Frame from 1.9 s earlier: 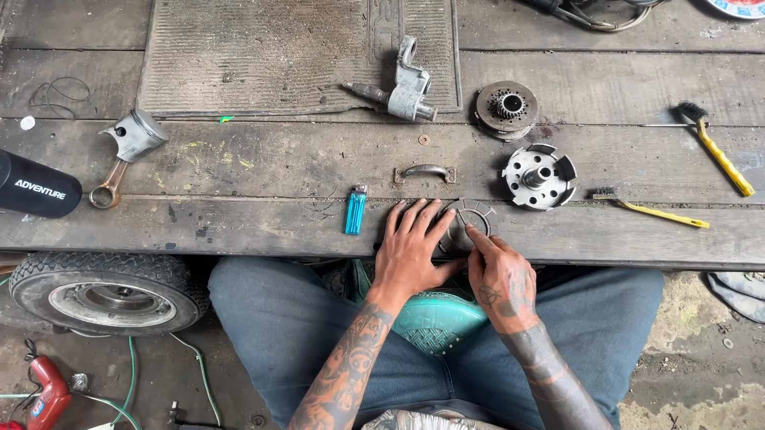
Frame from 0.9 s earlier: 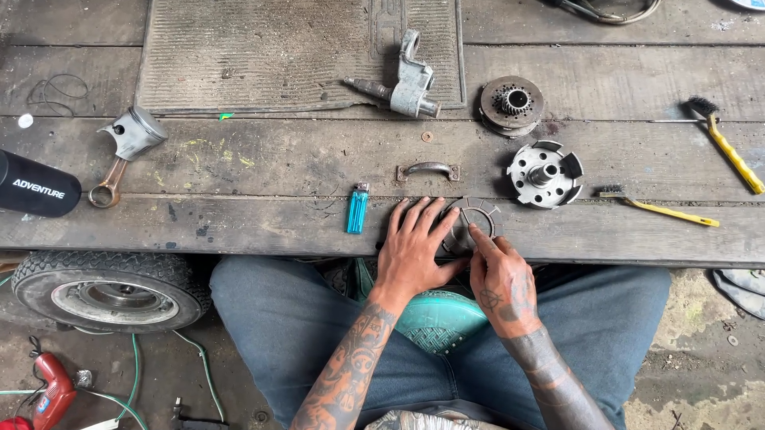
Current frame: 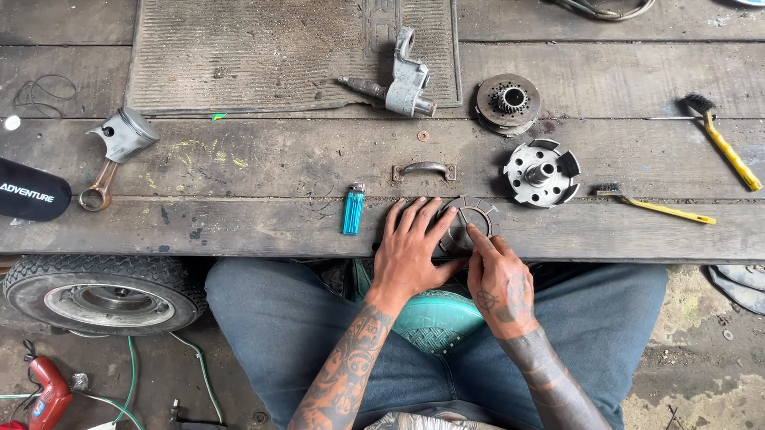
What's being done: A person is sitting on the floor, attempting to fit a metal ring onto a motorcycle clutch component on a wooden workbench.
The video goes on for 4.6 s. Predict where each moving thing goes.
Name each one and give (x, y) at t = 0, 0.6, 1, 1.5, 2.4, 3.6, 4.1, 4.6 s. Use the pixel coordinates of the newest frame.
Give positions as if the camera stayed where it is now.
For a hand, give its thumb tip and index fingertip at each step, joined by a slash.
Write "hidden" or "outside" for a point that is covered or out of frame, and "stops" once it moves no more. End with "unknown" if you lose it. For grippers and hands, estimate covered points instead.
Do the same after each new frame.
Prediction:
thin metal scraping tool: (464, 217) (464, 218) (464, 218) (464, 216) (462, 217) (461, 212) (462, 213) (464, 198)
left hand: (467, 265)/(454, 211) (468, 264)/(453, 211) (468, 264)/(454, 211) (466, 262)/(455, 210) (463, 253)/(453, 204) stops
right hand: (477, 253)/(466, 227) (478, 252)/(466, 226) (478, 253)/(466, 227) (479, 250)/(468, 225) (476, 255)/(469, 227) (476, 239)/(465, 218) (483, 243)/(468, 220) (485, 226)/(472, 205)

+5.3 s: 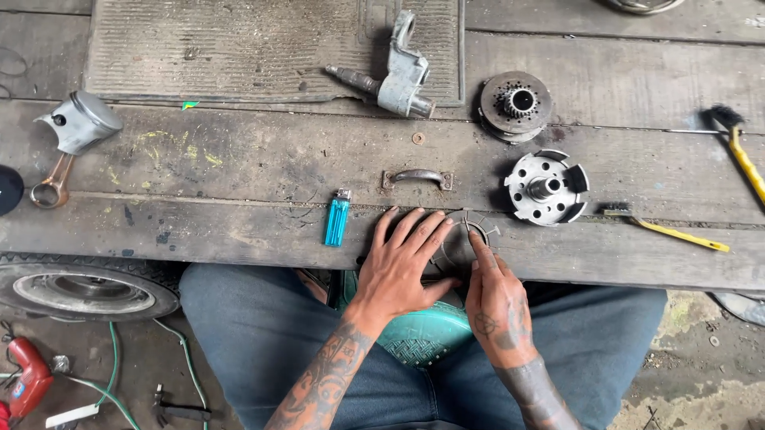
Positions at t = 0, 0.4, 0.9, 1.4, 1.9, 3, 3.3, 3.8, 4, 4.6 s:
left hand: (455, 280)/(452, 222) (460, 283)/(450, 222) (455, 277)/(450, 224) (456, 277)/(450, 220) (459, 285)/(449, 224) (442, 288)/(452, 227) (436, 287)/(453, 225) (445, 282)/(454, 224) stops
right hand: (479, 267)/(473, 233) (476, 274)/(469, 235) (473, 276)/(466, 236) (474, 276)/(463, 234) (477, 273)/(465, 233) (474, 277)/(468, 235) (475, 274)/(467, 228) (481, 258)/(472, 213) stops

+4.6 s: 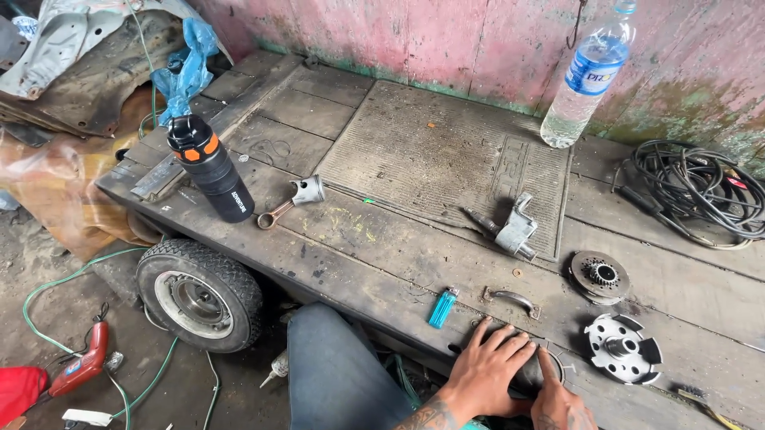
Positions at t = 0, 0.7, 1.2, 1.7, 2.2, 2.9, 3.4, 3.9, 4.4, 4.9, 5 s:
left hand: (514, 397)/(534, 344) (532, 400)/(535, 342) (531, 402)/(534, 342) (527, 408)/(533, 341) (534, 393)/(535, 343) (529, 397)/(536, 342) (541, 409)/(534, 339) (533, 405)/(535, 343) (537, 404)/(534, 340) (537, 391)/(534, 337) (533, 396)/(534, 338)

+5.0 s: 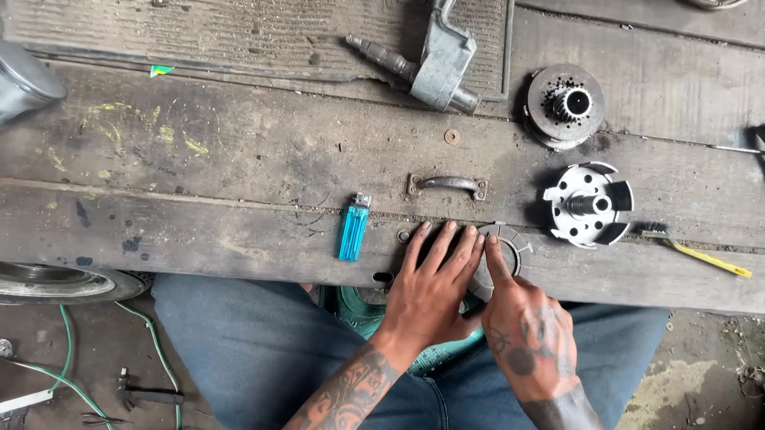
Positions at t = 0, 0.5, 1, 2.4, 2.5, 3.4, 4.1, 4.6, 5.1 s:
metal clutch plate ring: (494, 259) (490, 267) (494, 263) (499, 268) (495, 275) (496, 267) stops
thin metal scraping tool: hidden (509, 235) (491, 236) hidden hidden (490, 240) (490, 242) (490, 241) hidden
left hand: (487, 308)/(483, 238) (500, 312)/(482, 243) (470, 295)/(484, 240) (486, 307)/(490, 246) (492, 306)/(489, 248) (496, 309)/(486, 242) (498, 305)/(486, 241) stops
right hand: (502, 305)/(490, 237) (523, 277)/(514, 228) (501, 293)/(495, 242) (501, 283)/(490, 230) (509, 270)/(491, 228) (506, 294)/(494, 249) (507, 294)/(490, 247) (506, 294)/(489, 246) (509, 305)/(493, 244)

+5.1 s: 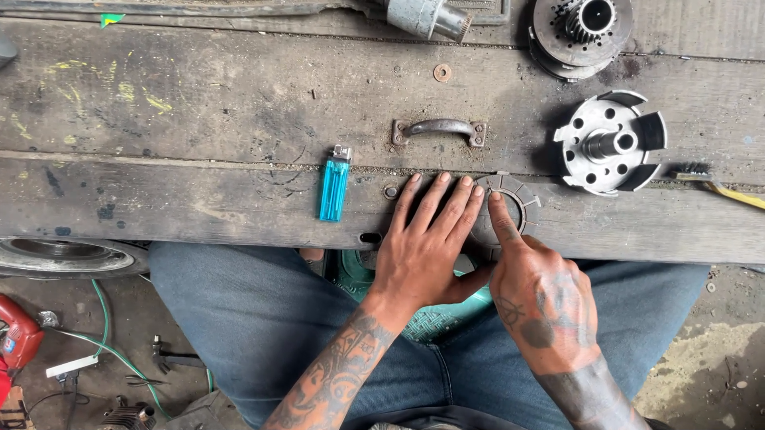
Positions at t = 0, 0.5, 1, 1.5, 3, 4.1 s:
thin metal scraping tool: hidden hidden hidden (513, 220) (492, 195) hidden
right hand: (511, 263)/(494, 197) (495, 258)/(486, 187) (502, 233)/(487, 176) (523, 248)/(509, 201) (511, 258)/(498, 202) (504, 261)/(495, 194)

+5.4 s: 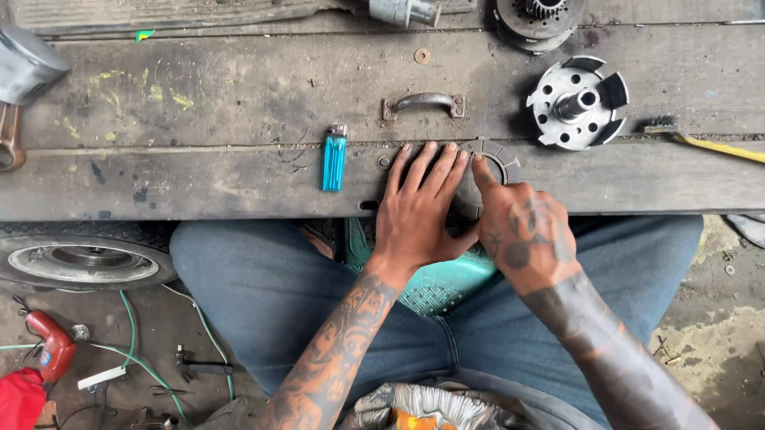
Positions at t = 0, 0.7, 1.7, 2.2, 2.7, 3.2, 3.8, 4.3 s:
thin metal scraping tool: hidden (496, 171) (478, 166) (479, 164) (476, 159) hidden hidden (464, 152)
left hand: (477, 223)/(467, 153) (485, 221)/(466, 151) (484, 212)/(469, 148) (479, 213)/(467, 148) (461, 227)/(471, 151) (458, 224)/(469, 151) (471, 219)/(468, 153) (467, 218)/(453, 150)
right hand: (495, 216)/(479, 159) (505, 208)/(496, 171) (491, 223)/(482, 175) (490, 217)/(484, 171) (490, 216)/(480, 168) (486, 201)/(480, 156) (488, 190)/(478, 154) (484, 201)/(470, 158)

